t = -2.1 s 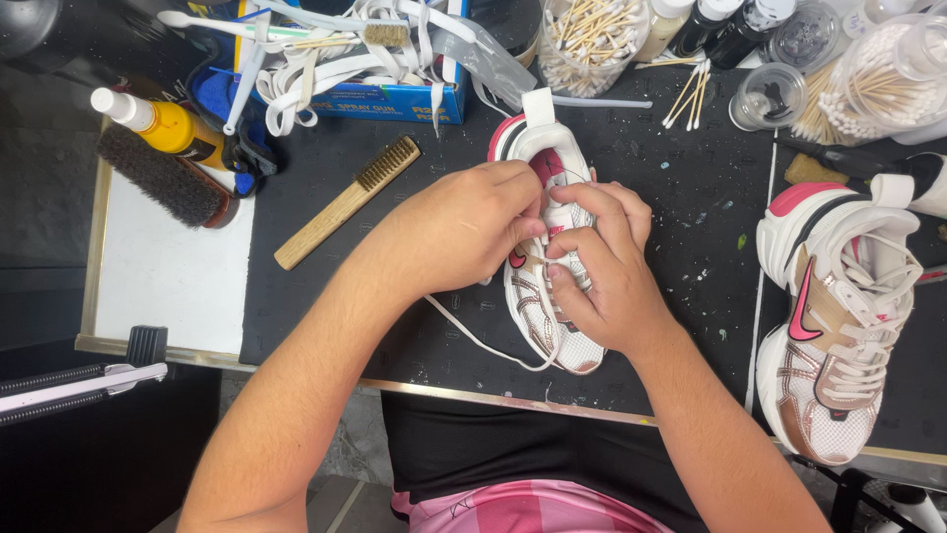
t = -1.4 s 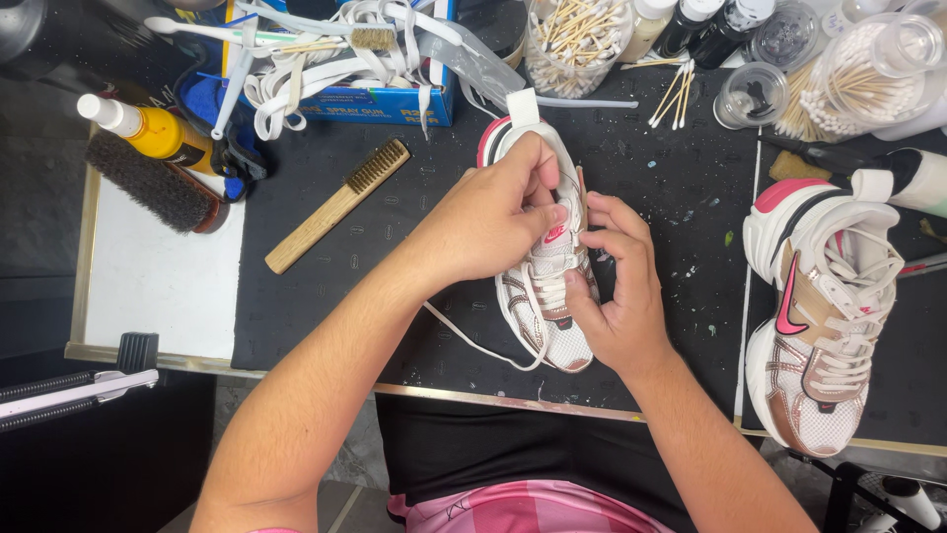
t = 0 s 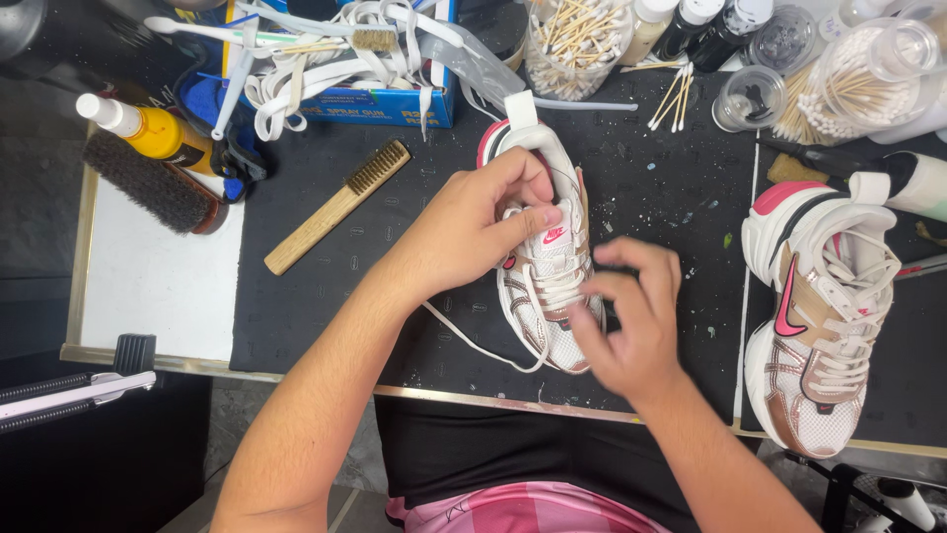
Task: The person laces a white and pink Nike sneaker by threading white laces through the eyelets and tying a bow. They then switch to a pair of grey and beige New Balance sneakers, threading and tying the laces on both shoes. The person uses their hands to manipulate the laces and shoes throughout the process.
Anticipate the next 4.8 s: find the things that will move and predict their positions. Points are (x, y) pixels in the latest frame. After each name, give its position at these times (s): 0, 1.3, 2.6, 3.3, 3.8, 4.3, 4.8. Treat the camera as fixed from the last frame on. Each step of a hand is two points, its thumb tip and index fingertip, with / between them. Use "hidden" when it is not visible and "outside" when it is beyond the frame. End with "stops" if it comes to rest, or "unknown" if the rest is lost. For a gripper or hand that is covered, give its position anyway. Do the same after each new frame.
white shoelace: (553, 275) (562, 304) (560, 268) (560, 269) (558, 272) (560, 272) (576, 257)
left hand: (557, 219)/(539, 205) (544, 363)/(550, 353) (543, 276)/(543, 263) (543, 283)/(556, 182) (559, 286)/(558, 192) (571, 282)/(565, 193) (580, 213)/(564, 197)
right hand: (573, 300)/(587, 283) (619, 364)/(614, 356) (584, 270)/(562, 203) (581, 266)/(588, 220) (569, 265)/(570, 245) (575, 260)/(578, 242) (851, 210)/(839, 213)

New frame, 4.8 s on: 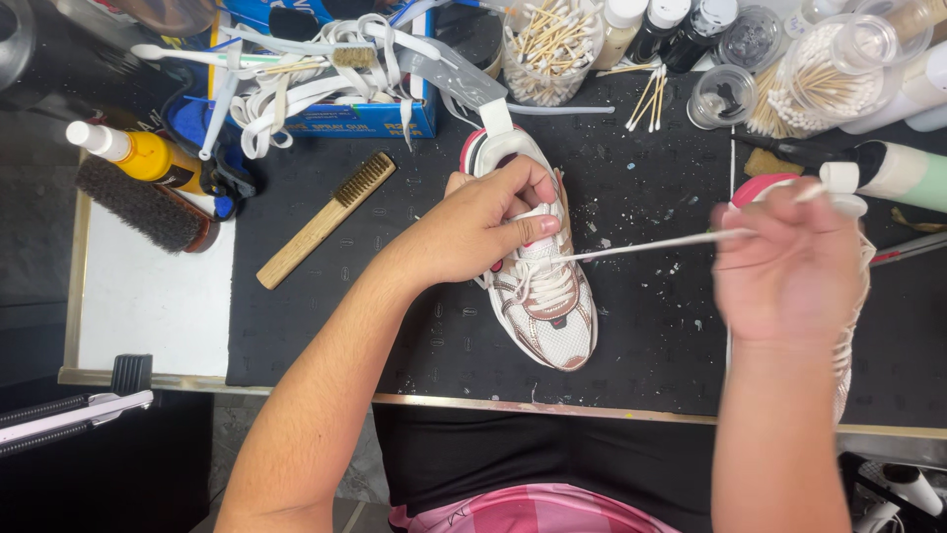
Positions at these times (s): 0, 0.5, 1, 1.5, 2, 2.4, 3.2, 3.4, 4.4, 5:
white shoelace: (562, 264) (573, 261) (557, 274) (557, 274) (556, 274) (544, 266) (540, 250) (539, 253) (537, 270) (537, 270)
left hand: (559, 221)/(543, 206) (557, 221)/(542, 206) (559, 254)/(566, 241) (569, 245)/(568, 232) (569, 247)/(569, 230) (545, 171)/(542, 168) outside unknown
right hand: (823, 205)/(811, 209) (943, 209)/outside (588, 261)/(590, 252) (578, 257)/(583, 255) (568, 250)/(589, 250) (558, 260)/(571, 221) (536, 290)/(562, 230) (541, 290)/(565, 232) (550, 261)/(562, 246) (551, 269)/(553, 259)

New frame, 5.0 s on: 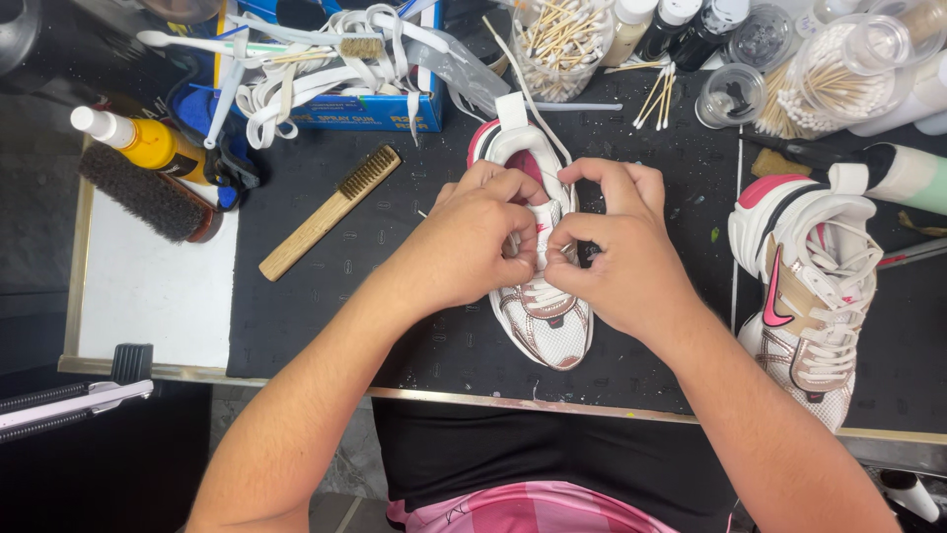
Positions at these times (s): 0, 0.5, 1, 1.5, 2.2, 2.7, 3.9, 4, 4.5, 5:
white shoelace: (542, 266) (542, 266) (546, 269) (544, 269) (549, 269) (553, 269) (553, 269) (553, 269) (539, 261) (563, 257)
left hand: (526, 270)/(519, 260) (527, 275)/(519, 256) (532, 261)/(538, 213) (541, 246)/(539, 206) (552, 237)/(540, 203) (570, 221)/(560, 183) (598, 184)/(578, 165) (587, 187)/(571, 164) (514, 238)/(500, 177) (596, 187)/(545, 199)
right hand: (556, 267)/(559, 256) (559, 271)/(558, 243) (556, 260)/(560, 242) (558, 273)/(559, 254) (572, 279)/(566, 263) (567, 263)/(587, 217) (520, 295)/(587, 234) (521, 295)/(587, 233) (557, 250)/(590, 199) (679, 247)/(683, 235)

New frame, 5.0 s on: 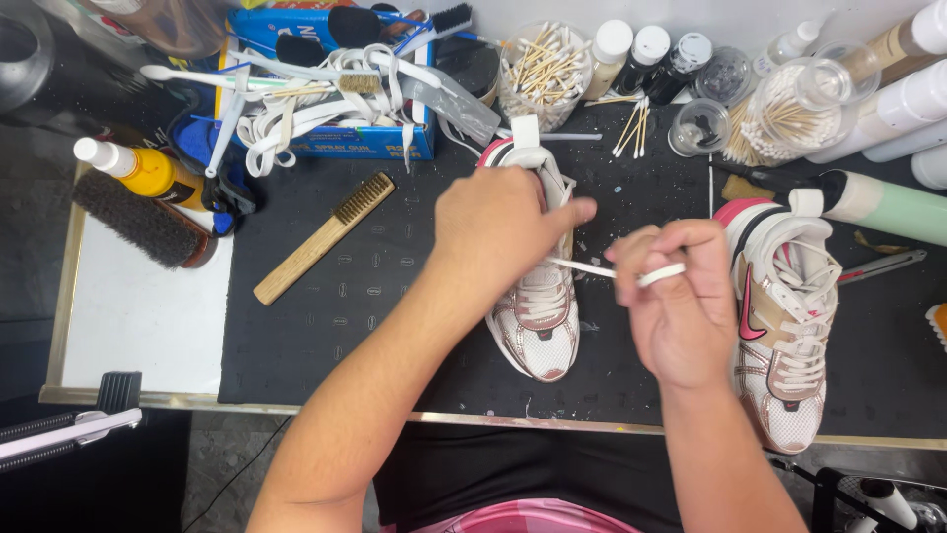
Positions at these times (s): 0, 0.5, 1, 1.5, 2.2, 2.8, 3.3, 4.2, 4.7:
white shoelace: (550, 275) (544, 257) (528, 262) (529, 267) (529, 268) (533, 265) (534, 267) (535, 269) (545, 261)
left hand: (580, 210)/(532, 222) (446, 194)/(462, 210) (324, 251)/(359, 234) (475, 241)/(489, 216) (504, 247)/(501, 230) (516, 242)/(516, 229) (497, 242)/(527, 229) (496, 249)/(520, 226) (503, 241)/(521, 222)
right hand: (658, 264)/(660, 253) (814, 271)/(820, 243) (562, 233)/(554, 221) (537, 241)/(542, 233) (540, 241)/(529, 233) (544, 243)/(536, 234) (546, 239)/(540, 233) (534, 243)/(537, 233) (583, 213)/(580, 213)

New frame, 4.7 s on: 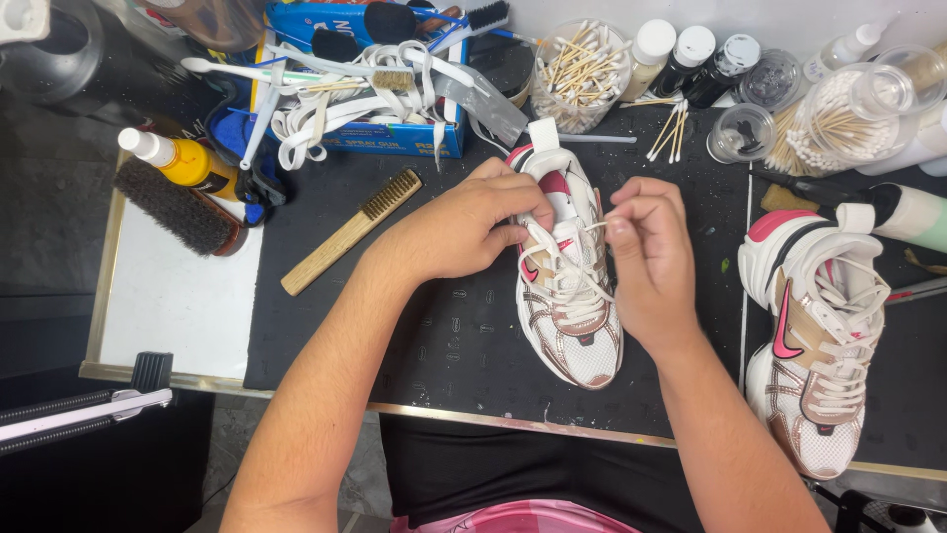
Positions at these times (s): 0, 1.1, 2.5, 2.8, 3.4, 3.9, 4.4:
white shoelace: (570, 266) (577, 266) (639, 266) (571, 278) (572, 266) (578, 276) (576, 275)
left hand: (529, 245)/(549, 227) (536, 252)/(553, 230) (626, 236)/(620, 218) (562, 193)/(542, 187) (504, 215)/(500, 186) (574, 254)/(575, 237) (580, 254)/(583, 237)
right hand: (613, 220)/(609, 219) (929, 153)/(904, 177) (699, 211)/(732, 193) (641, 228)/(657, 223) (714, 219)/(713, 207) (612, 253)/(619, 242) (611, 250)/(610, 243)

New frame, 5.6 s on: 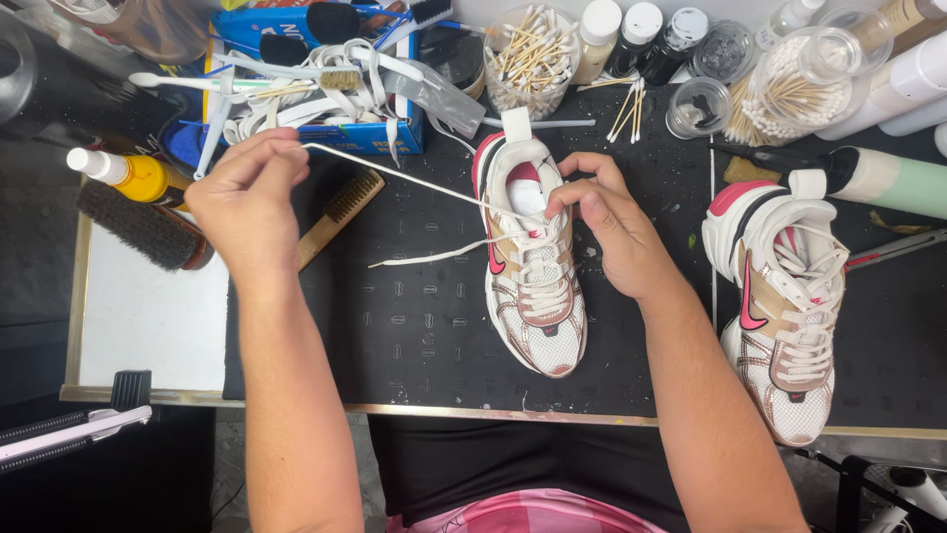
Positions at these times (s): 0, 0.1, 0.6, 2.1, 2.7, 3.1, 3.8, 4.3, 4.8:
white and pink Nike sneaker: (531, 252) (531, 252) (525, 257) (527, 269) (515, 271) (517, 271) (520, 278) stops
white shoelace: (533, 249) (533, 249) (529, 255) (498, 283) (498, 283) (498, 283) (513, 280) (512, 294) (523, 290)
left hand: (295, 151)/(297, 138) (289, 151)/(288, 136) (399, 196)/(392, 195) (521, 248)/(513, 246) (511, 219)/(505, 207) (510, 241)/(510, 218) (473, 308)/(471, 282) (487, 344)/(501, 319) (484, 339)/(495, 316)
right hand: (591, 198)/(552, 214) (586, 200)/(552, 214) (554, 239)/(542, 211) (543, 354)/(564, 229) (525, 269)/(513, 248) (533, 271)/(523, 256) (530, 239)/(513, 230) (489, 236)/(492, 222) (500, 227)/(496, 227)

